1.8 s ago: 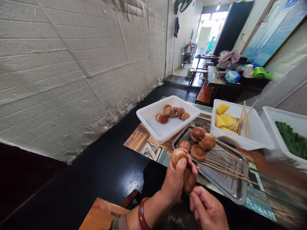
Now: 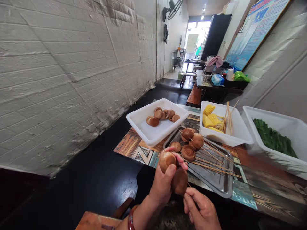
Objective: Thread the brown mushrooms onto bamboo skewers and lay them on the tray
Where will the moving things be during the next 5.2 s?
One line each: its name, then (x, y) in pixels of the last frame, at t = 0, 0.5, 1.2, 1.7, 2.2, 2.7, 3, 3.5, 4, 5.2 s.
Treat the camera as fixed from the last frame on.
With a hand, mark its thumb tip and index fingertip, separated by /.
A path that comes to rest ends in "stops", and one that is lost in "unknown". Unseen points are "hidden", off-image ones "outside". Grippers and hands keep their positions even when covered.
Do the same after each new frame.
bamboo skewers with two brown mushrooms: (179, 180) (179, 180) (181, 181) (183, 177) (181, 177) (183, 179) (185, 178) (185, 178) (186, 175) (175, 178)
left hand: (173, 163)/(174, 150) (174, 159)/(175, 154) (181, 163)/(176, 151) (182, 160)/(179, 149) (177, 157)/(175, 149) (178, 158)/(177, 150) (178, 156)/(178, 151) (179, 155)/(179, 150) (178, 157)/(181, 148) (158, 160)/(173, 150)
right hand: (183, 193)/(181, 205) (185, 196)/(179, 204) (184, 193)/(181, 207) (186, 190)/(184, 202) (186, 191)/(184, 202) (187, 192)/(189, 211) (193, 195)/(188, 205) (192, 193)/(192, 210) (192, 190)/(190, 203) unknown

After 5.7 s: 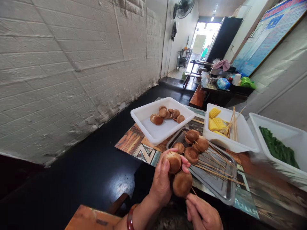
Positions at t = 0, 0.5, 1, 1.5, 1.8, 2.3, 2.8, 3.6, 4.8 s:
bamboo skewers with two brown mushrooms: (182, 183) (182, 178) (186, 177) (190, 182) (190, 184) (191, 183) (189, 182) (188, 181) (186, 179)
left hand: (166, 158)/(177, 151) (180, 164)/(178, 149) (173, 158)/(179, 148) (178, 162)/(184, 153) (180, 163)/(186, 155) (179, 163)/(184, 155) (178, 161)/(184, 156) (177, 160)/(182, 153) (176, 158)/(182, 155)
right hand: (188, 203)/(181, 203) (190, 196)/(184, 199) (194, 196)/(187, 197) (197, 198)/(191, 204) (197, 200)/(193, 210) (198, 199)/(194, 208) (195, 197)/(193, 209) (194, 196)/(192, 208) (190, 194)/(191, 210)

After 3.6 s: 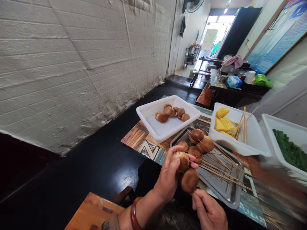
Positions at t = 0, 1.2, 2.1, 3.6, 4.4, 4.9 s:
bamboo skewers with two brown mushrooms: (189, 180) (188, 178) (185, 176) (190, 176) (194, 171) (193, 171)
left hand: (179, 158)/(184, 151) (178, 156)/(185, 154) (176, 155)/(183, 152) (200, 177)/(195, 165) (205, 176)/(195, 165) (206, 177)/(195, 165)
right hand: (195, 195)/(193, 206) (192, 192)/(191, 208) (190, 194)/(185, 201) (189, 189)/(188, 199) (194, 187)/(190, 193) (193, 190)/(191, 198)

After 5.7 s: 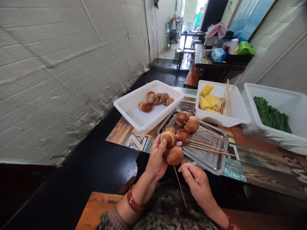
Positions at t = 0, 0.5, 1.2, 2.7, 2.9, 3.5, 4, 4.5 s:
bamboo skewers with two brown mushrooms: (174, 155) (175, 158) (171, 159) (164, 157) (170, 159) (172, 160) (171, 158) (167, 159)
bamboo skewers with two brown mushrooms: (183, 136) (183, 136) (183, 136) (183, 136) (183, 135) (185, 141) (182, 143) (182, 143)
left hand: (168, 140)/(169, 136) (174, 141)/(170, 139) (169, 140)/(166, 136) (157, 145)/(160, 143) (163, 146)/(165, 144) (164, 146)/(168, 146) (163, 146)/(166, 145) (160, 146)/(163, 144)
right hand: (183, 167)/(180, 175) (181, 166)/(178, 177) (182, 170)/(177, 178) (186, 163)/(180, 161) (199, 147)/(194, 144) (198, 147)/(194, 147) (196, 150)/(192, 150) (191, 158)/(185, 155)

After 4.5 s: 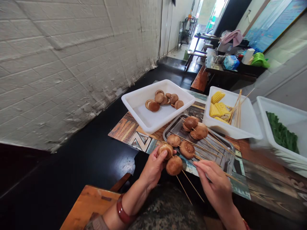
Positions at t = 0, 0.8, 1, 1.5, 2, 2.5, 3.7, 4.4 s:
bamboo skewers with two brown mushrooms: (174, 165) (177, 161) (177, 160) (177, 160) (176, 161) (177, 159) (180, 160) (180, 163)
left hand: (168, 150)/(170, 148) (174, 150)/(182, 148) (174, 151)/(185, 150) (184, 160)/(182, 150) (186, 159)/(182, 151) (186, 158)/(181, 149) (182, 147)/(183, 146) (187, 152)/(181, 149)
right hand: (199, 168)/(193, 163) (183, 169)/(181, 176) (184, 168)/(182, 177) (184, 168)/(182, 176) (184, 170)/(180, 177) (184, 171)/(179, 170) (190, 173)/(185, 172) (185, 172)/(184, 179)

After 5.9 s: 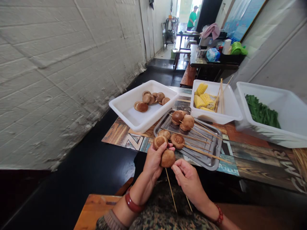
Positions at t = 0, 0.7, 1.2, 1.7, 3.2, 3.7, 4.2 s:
left hand: (170, 143)/(165, 142) (170, 144)/(164, 141) (168, 141)/(162, 138) (168, 141)/(163, 136) (163, 138)/(160, 136) (150, 139)/(153, 134) (156, 139)/(159, 134)
right hand: (172, 165)/(174, 172) (172, 165)/(174, 172) (174, 162)/(173, 165) (171, 165)/(168, 166) (172, 169)/(168, 170) (172, 173)/(169, 175) (174, 171)/(170, 173)

